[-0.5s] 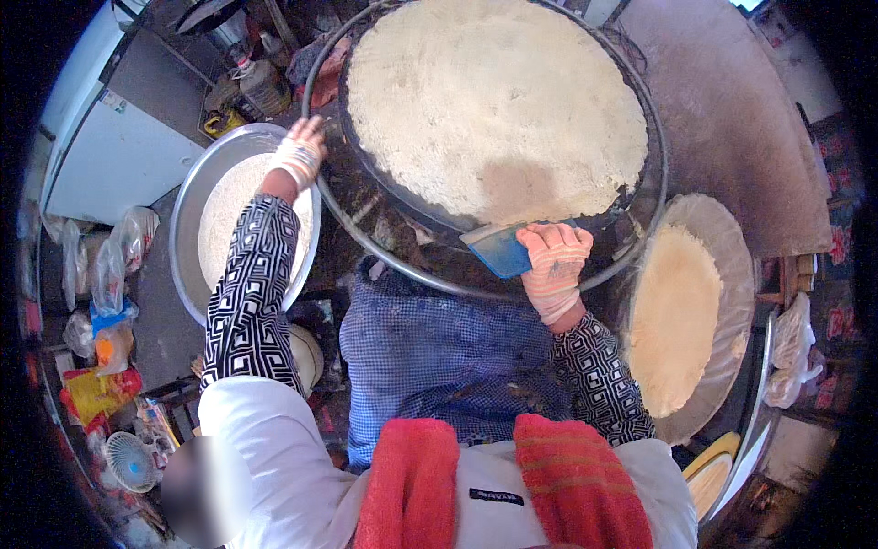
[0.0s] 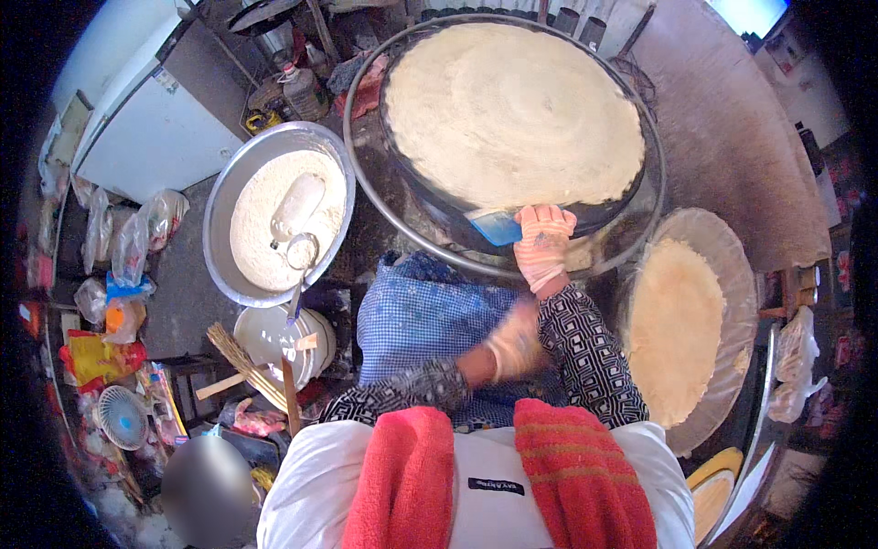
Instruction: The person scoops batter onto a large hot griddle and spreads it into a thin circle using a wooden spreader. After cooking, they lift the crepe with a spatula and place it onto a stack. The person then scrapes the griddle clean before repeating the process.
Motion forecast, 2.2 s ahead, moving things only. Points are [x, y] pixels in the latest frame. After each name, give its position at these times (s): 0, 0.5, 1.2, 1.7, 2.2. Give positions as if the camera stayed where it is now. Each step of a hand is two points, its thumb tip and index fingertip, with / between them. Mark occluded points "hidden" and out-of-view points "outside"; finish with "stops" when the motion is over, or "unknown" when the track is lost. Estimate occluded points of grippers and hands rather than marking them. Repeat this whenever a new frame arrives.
blue plastic scraper: [499, 225] [498, 201] [498, 190] [471, 179] [463, 186]
large thin pale crepe: [512, 118] [523, 118] [523, 117] [533, 118] [532, 133]
round black rotating griddle with metal ring: [508, 137] [515, 148] [515, 148] [515, 148] [517, 172]
left hand: [524, 344]/[523, 332] [439, 295]/[421, 252] unknown
right hand: [524, 224]/[524, 218] [520, 201]/[521, 196] [517, 183]/[518, 181] [497, 188]/[486, 174] [489, 197]/[481, 186]

